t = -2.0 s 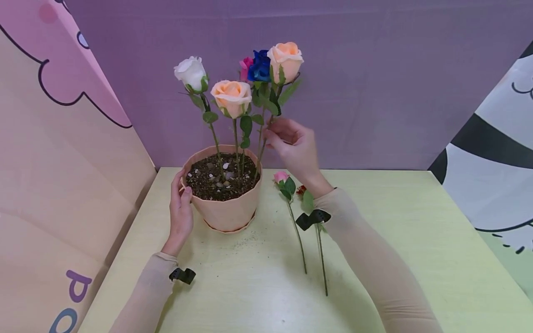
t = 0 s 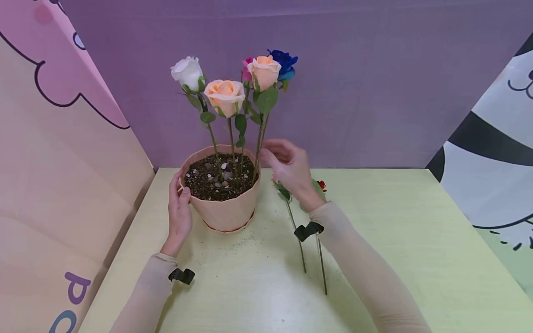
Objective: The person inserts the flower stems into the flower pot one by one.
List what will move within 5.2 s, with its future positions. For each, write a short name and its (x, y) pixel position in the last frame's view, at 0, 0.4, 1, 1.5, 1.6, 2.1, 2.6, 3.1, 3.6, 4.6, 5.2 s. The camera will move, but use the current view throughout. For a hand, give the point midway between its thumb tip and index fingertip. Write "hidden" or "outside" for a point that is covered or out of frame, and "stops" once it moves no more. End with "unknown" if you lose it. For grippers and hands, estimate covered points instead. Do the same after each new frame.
red sunflower: (318, 236) (318, 236) (318, 236) (318, 236) (318, 236) (318, 236) (318, 236) (317, 224) (321, 218) (331, 182) (330, 150)
right hand: (273, 150) (287, 151) (307, 164) (320, 183) (321, 187) (326, 210) (326, 225) (325, 228) (328, 222) (332, 190) (323, 164)

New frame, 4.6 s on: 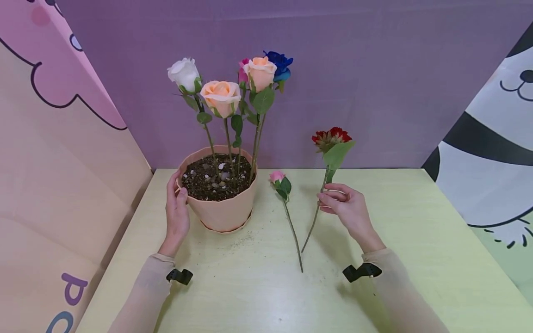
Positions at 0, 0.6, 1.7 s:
red sunflower: (325, 180) (323, 149) (292, 123)
right hand: (329, 190) (319, 164) (278, 147)

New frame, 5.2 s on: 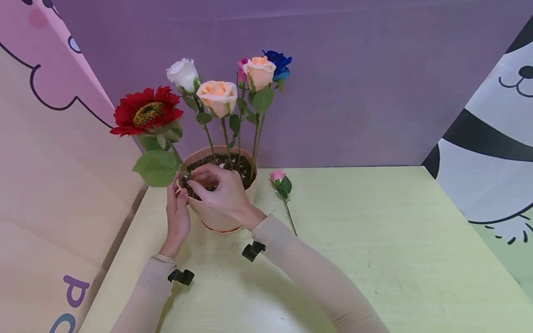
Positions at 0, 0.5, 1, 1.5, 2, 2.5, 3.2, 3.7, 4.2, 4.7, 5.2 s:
red sunflower: (174, 150) (196, 141) (200, 141) (196, 138) stops
right hand: (206, 181) (215, 179) (217, 184) (213, 178) (210, 179) (216, 174) (264, 172) (289, 185) (300, 202) (297, 206) (296, 206)

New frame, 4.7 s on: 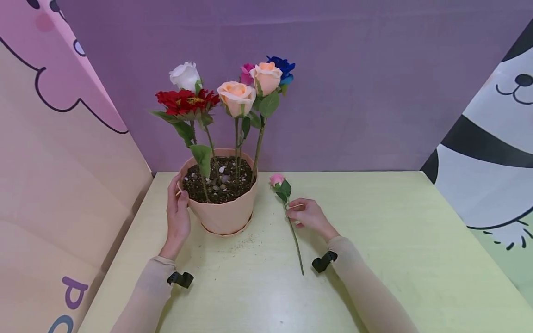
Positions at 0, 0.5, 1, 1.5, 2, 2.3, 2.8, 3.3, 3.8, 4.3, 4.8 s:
light pink rosebud: (288, 215) (288, 215) (290, 207) (293, 197) (295, 186) (298, 178) (303, 161) (310, 143) (308, 118) (262, 124) (226, 137)
right hand: (296, 209) (295, 209) (299, 203) (302, 194) (304, 185) (306, 180) (308, 168) (312, 156) (304, 141) (266, 148) (241, 165)

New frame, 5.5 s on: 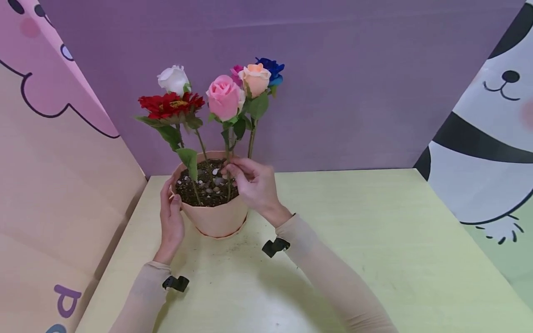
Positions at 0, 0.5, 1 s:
right hand: (239, 167) (245, 168) (255, 167)

